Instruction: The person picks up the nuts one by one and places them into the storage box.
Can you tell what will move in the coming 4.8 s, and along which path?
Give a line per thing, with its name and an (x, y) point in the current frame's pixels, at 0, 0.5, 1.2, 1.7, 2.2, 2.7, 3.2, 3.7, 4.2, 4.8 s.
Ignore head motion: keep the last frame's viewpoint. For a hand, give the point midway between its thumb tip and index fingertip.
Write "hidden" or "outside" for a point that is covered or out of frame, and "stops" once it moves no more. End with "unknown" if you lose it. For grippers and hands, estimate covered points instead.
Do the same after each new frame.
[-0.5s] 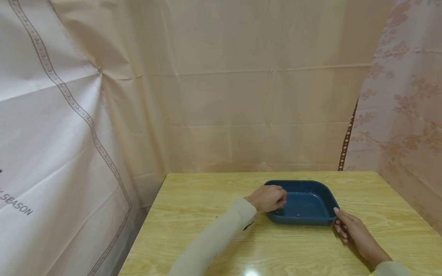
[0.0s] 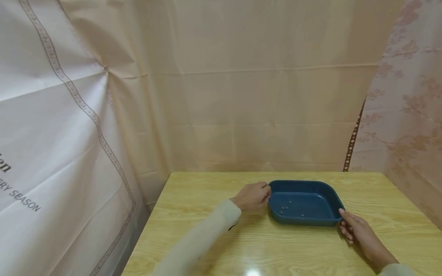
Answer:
left hand: (269, 196) (249, 205) (233, 211) (223, 215) (219, 215) (219, 217) (221, 215) (223, 213) (227, 212) (233, 210)

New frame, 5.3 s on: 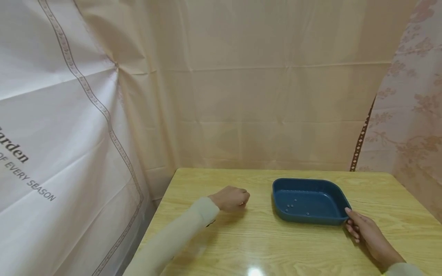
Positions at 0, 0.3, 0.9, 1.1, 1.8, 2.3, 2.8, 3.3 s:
left hand: (245, 204) (250, 203) (262, 201) (266, 200) (274, 193) (284, 194) (295, 201) (300, 202)

